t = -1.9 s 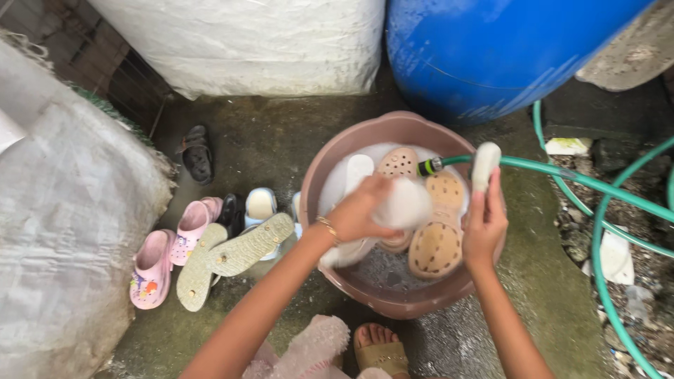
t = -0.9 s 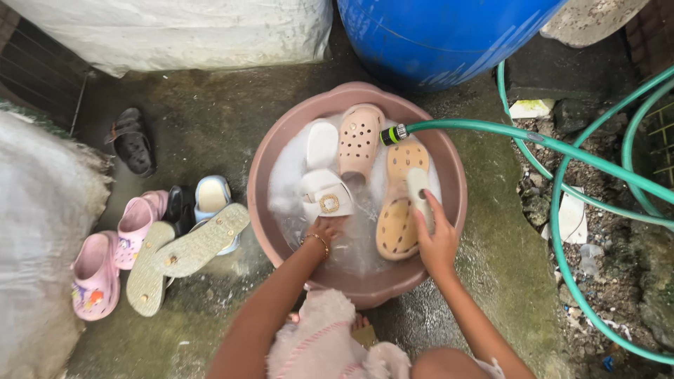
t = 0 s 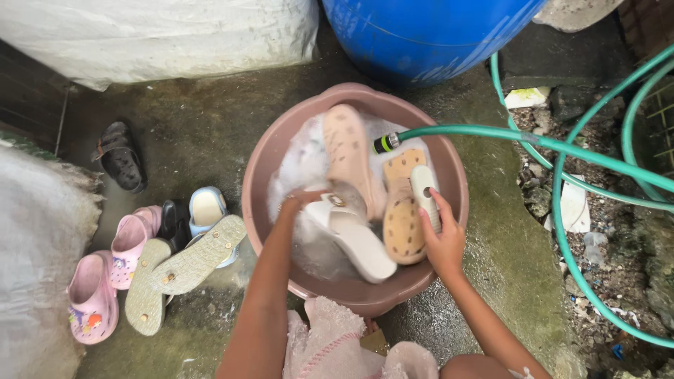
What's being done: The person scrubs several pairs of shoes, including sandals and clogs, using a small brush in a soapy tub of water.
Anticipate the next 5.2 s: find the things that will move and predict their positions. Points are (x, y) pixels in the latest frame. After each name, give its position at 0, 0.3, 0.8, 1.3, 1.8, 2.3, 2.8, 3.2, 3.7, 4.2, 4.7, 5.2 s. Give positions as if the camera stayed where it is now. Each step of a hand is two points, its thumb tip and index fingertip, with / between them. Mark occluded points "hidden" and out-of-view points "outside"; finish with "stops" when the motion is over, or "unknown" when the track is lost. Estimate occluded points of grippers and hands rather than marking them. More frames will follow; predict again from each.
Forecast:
small white scrub brush: (424, 193) (431, 189) (432, 196) (432, 194) (438, 193) (330, 259) (329, 250) (229, 234) (319, 200) (326, 254) (341, 234) (290, 276)
white slide sandal with buckle: (351, 236) (340, 221) (332, 221) (384, 215) (372, 220) stops
white slide sandal with buckle: (302, 181) (299, 183) (303, 183) (345, 174) (330, 196) stops
grey flip-flop with gold straps: (199, 255) (199, 255) (199, 255) (199, 255) (199, 255) (199, 255) (190, 262) (180, 294) (255, 251) (245, 261) (242, 250) (245, 251)
left hand: (330, 190)/(312, 194) (313, 183)/(294, 179) (318, 177)/(301, 149) (353, 162)/(345, 159) (208, 232)/(205, 229) (232, 280)/(201, 237) (199, 253)/(210, 242) (173, 270)/(222, 243) (179, 278)/(228, 270) (298, 264)/(244, 244) (304, 278)/(254, 244) (309, 290)/(247, 235)
right hand: (421, 212)/(432, 191) (427, 208)/(438, 187) (429, 216)/(440, 194) (429, 212)/(439, 191) (435, 213)/(446, 191) (347, 273)/(333, 247) (342, 251)/(337, 237) (248, 245)/(238, 214) (308, 229)/(320, 202) (318, 273)/(324, 257) (354, 250)/(350, 230) (304, 264)/(290, 252)

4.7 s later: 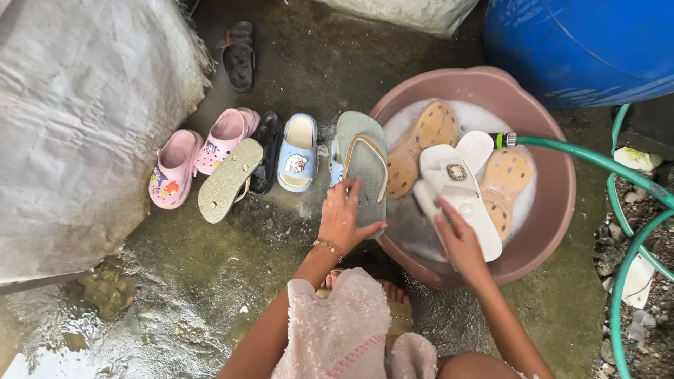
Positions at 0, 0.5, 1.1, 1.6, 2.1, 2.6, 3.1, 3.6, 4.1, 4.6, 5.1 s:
small white scrub brush: (429, 201) (377, 218) (388, 181) (385, 207) (435, 206) (434, 181) (369, 146) (362, 169) (377, 130) (380, 131) (403, 143)
left hand: (383, 226)/(354, 174) (386, 237)/(353, 163) (370, 182)/(372, 168) (369, 182)/(365, 165) (367, 205)/(366, 180) (396, 230)/(383, 192) (377, 232)/(370, 205) (379, 225)/(362, 192) (376, 227)/(363, 188) (379, 227)/(368, 191) (362, 195)/(355, 201)
right hand: (438, 220)/(437, 201) (397, 211)/(383, 196) (404, 205)/(403, 204) (408, 222)/(401, 203) (436, 225)/(438, 206) (439, 203)/(442, 173) (382, 164)/(377, 138) (383, 186)/(375, 161) (389, 160)/(383, 144) (390, 166)/(382, 147) (409, 165)/(413, 137)

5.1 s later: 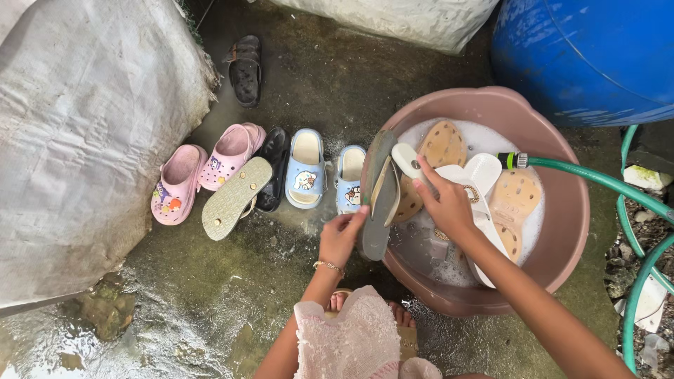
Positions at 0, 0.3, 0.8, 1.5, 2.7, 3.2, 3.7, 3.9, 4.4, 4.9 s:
small white scrub brush: (410, 162) (357, 185) (380, 184) (385, 193) (382, 215) (391, 176) (391, 204) (389, 203) (383, 189) (386, 180)
right hand: (416, 184)/(420, 155) (380, 208)/(377, 177) (390, 207)/(389, 183) (399, 214)/(391, 192) (398, 234)/(386, 216) (405, 203)/(397, 192) (402, 231)/(399, 206) (397, 225)/(398, 199) (387, 209)/(392, 184) (392, 201)/(396, 180)

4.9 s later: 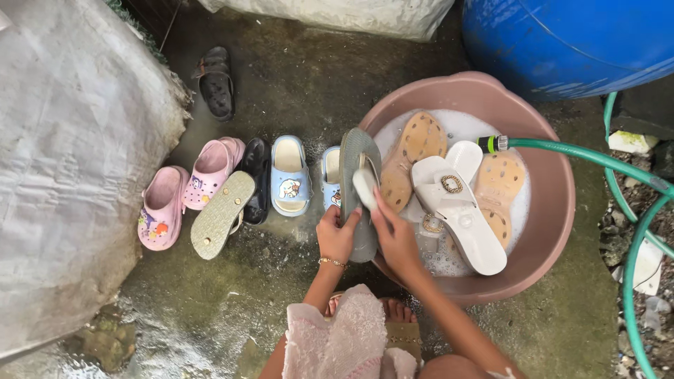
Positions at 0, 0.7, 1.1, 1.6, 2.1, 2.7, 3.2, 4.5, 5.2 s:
small white scrub brush: (366, 189) (365, 195) (355, 161) (349, 174) (364, 198) (363, 191) (372, 191) (371, 205) (363, 206)
grey flip-flop with gold straps: (360, 195) (357, 196) (355, 194) (353, 197) (350, 198) (353, 201) (356, 205) (344, 198) (347, 196)
left hand: (357, 212)/(342, 226) (357, 211)/(343, 226) (356, 210)/(345, 227) (356, 213)/(344, 230) (349, 216)/(346, 227) (349, 195)/(327, 178) (357, 196)/(339, 174) (352, 168)/(344, 163) (347, 161)/(337, 154)
right hand: (375, 210)/(378, 188) (374, 222)/(369, 197) (367, 184)/(359, 161) (362, 197)/(353, 174) (376, 225)/(373, 199) (372, 213)/(370, 191) (380, 210)/(380, 187) (379, 231)/(381, 204) (372, 231)/(367, 205)

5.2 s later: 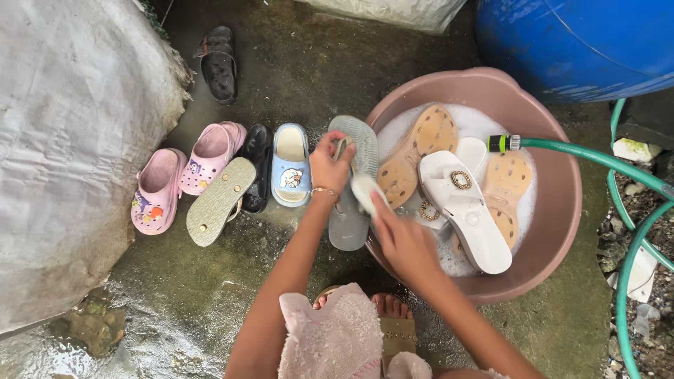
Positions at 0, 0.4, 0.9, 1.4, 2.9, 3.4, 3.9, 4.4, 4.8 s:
small white scrub brush: (369, 195) (382, 212) (380, 197) (374, 206) (378, 155) (411, 227) (411, 186) (394, 215) (391, 178)
grey flip-flop with gold straps: (351, 183) (354, 179) (357, 179) (351, 180) (345, 200) (361, 220) stops
left hand: (353, 147)/(343, 139) (351, 144)/(342, 138) (351, 144)/(342, 138) (351, 154)/(335, 137) (372, 214)/(353, 162) (362, 211)/(359, 196) (363, 204)/(364, 197) (361, 205)/(367, 197) (359, 209)/(364, 196)
right hand: (377, 221)/(373, 193) (391, 238)/(386, 207) (389, 222)/(386, 191) (383, 235)/(380, 206) (395, 174)/(389, 150) (425, 246)/(418, 225) (416, 216)/(417, 208) (414, 230)/(406, 206) (401, 196)/(403, 173)

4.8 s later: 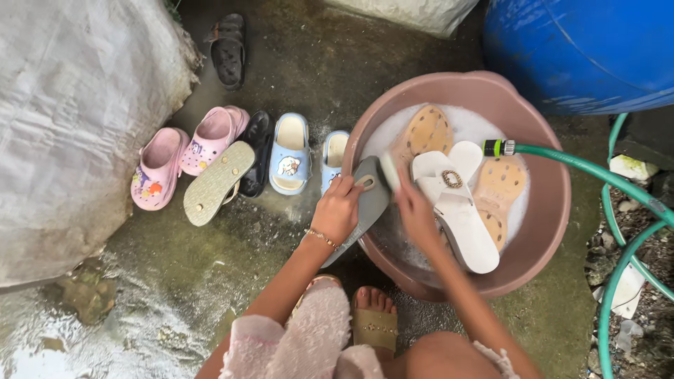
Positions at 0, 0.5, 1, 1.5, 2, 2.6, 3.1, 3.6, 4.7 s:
small white scrub brush: (390, 173) (359, 154) (388, 163) (385, 191) (367, 222) (372, 192) (341, 248) (348, 223) (468, 204)
grey flip-flop with gold straps: (356, 211) (355, 204) (356, 197) (354, 212) (353, 207) (354, 215) (358, 209) (359, 204) (409, 205)
left hand: (355, 200)/(362, 187) (358, 208)/(362, 190) (353, 206)/(359, 182) (353, 203)/(359, 189) (354, 194)/(348, 183) (321, 240)/(316, 254) (328, 259)/(328, 265) (327, 259)/(324, 263) (409, 271)/(411, 265)
right hand: (398, 191)/(401, 169) (375, 173)/(371, 168) (398, 189)/(399, 167) (396, 213)/(395, 192) (376, 246)/(374, 221) (382, 215)/(382, 189) (364, 264)/(357, 241) (368, 249)/(360, 223) (468, 213)/(481, 192)

